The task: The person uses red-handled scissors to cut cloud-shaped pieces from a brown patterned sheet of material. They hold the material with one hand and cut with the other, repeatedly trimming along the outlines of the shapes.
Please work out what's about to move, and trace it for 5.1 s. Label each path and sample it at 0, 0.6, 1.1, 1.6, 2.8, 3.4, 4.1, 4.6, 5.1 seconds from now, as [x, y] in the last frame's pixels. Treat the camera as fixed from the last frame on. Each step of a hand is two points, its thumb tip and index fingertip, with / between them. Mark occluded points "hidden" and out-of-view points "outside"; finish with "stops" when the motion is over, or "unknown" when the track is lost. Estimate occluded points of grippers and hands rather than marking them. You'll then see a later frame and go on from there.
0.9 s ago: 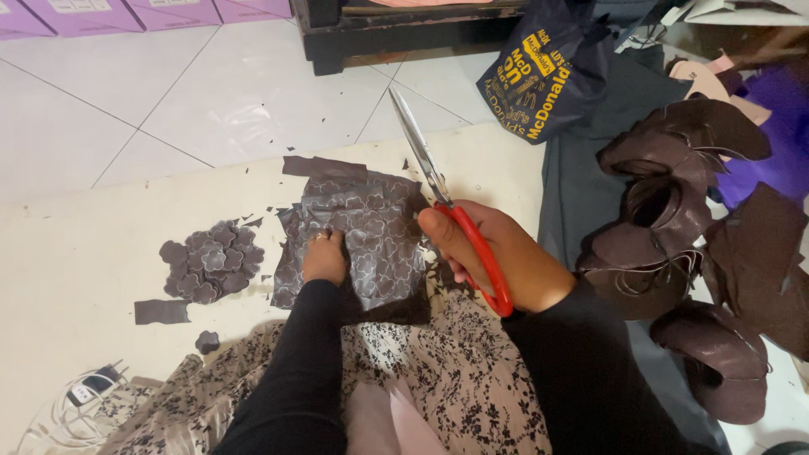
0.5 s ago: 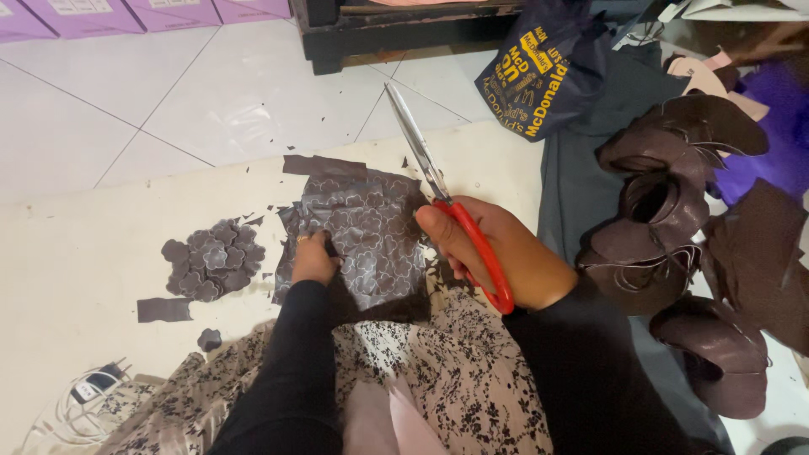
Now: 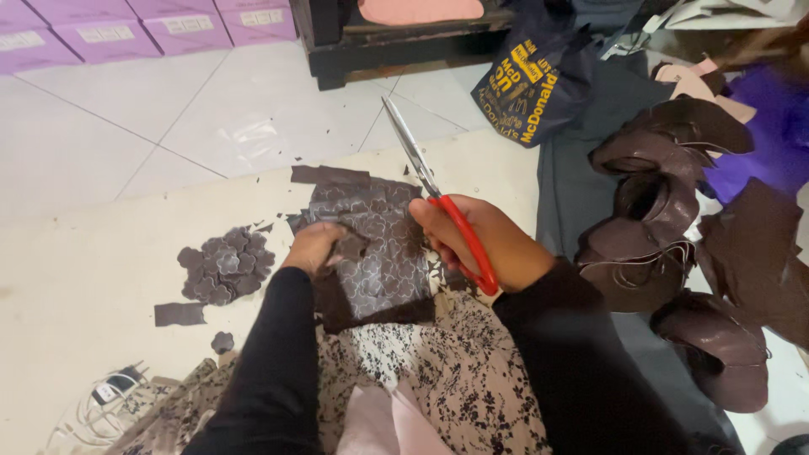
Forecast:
red-handled scissors: [435, 195] [435, 149] [467, 166] [444, 168] [393, 177] [396, 185] [398, 190] [406, 189] [406, 187]
small brown patterned leather piece: [350, 245] [384, 181] [399, 181] [372, 150] [341, 113] [341, 116] [348, 117] stops
left hand: [351, 222]/[350, 228] [387, 154]/[393, 151] [404, 188]/[412, 186] [376, 157]/[383, 154] [352, 120]/[356, 120] [348, 126]/[353, 129] [357, 125]/[361, 131] [361, 125]/[364, 126] [362, 137]/[350, 111]
right hand: [417, 206]/[437, 243] [398, 187]/[412, 184] [430, 200]/[437, 194] [400, 196]/[416, 206] [377, 184]/[387, 219] [378, 196]/[386, 223] [382, 204]/[396, 229] [390, 202]/[407, 231] [387, 199]/[403, 229]

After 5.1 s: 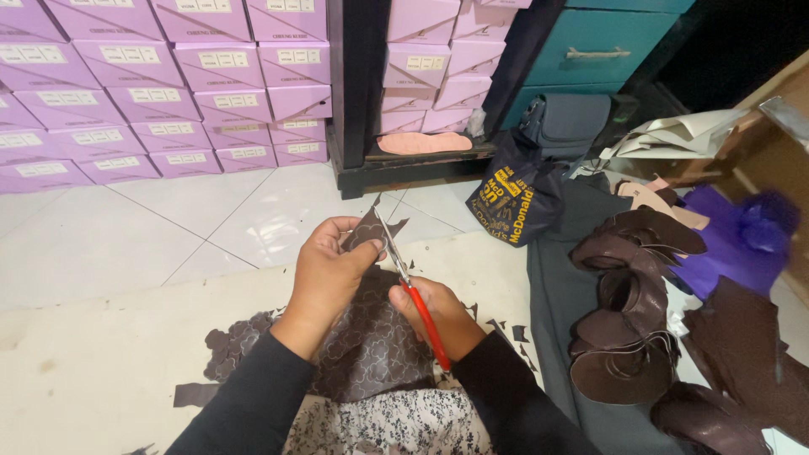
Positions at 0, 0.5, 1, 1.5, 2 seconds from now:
left hand: [377, 244]/[369, 225] [372, 238]/[364, 226] [366, 245]/[354, 230] [365, 247]/[354, 233] [374, 246]/[370, 244]

